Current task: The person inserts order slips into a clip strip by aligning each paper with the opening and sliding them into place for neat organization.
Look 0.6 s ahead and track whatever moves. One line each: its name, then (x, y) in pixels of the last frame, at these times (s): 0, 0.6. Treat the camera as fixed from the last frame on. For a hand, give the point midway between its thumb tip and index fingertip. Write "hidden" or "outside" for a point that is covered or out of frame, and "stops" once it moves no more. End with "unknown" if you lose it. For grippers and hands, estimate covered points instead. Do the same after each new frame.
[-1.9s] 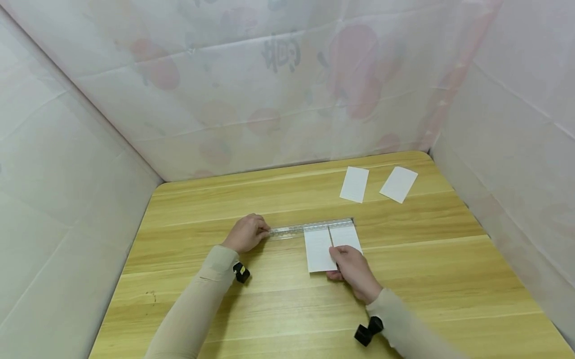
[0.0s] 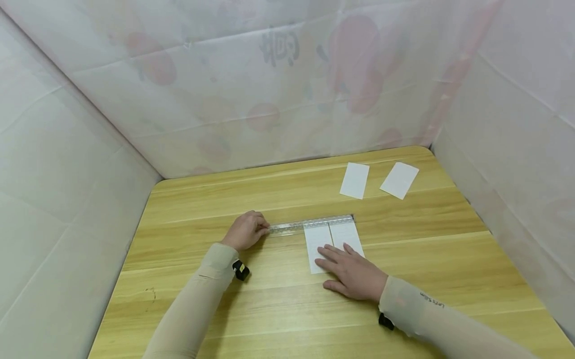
right hand: (329, 273) (357, 215)

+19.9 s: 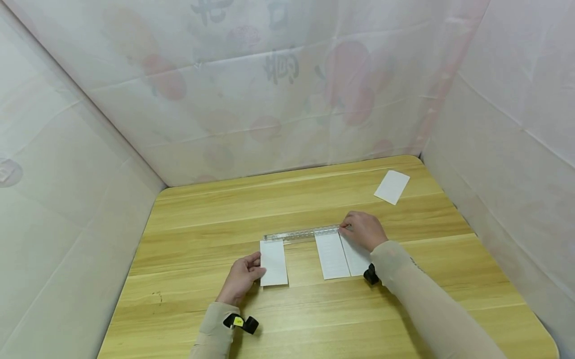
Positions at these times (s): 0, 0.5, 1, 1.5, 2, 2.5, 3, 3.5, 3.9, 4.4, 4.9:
white paper order slip: (273, 262) (276, 262) (277, 259) (278, 260) (277, 260) (280, 259) (282, 259) stops
left hand: (270, 263) (273, 262) (275, 258) (274, 258) (275, 259) (277, 257) (278, 257) stops

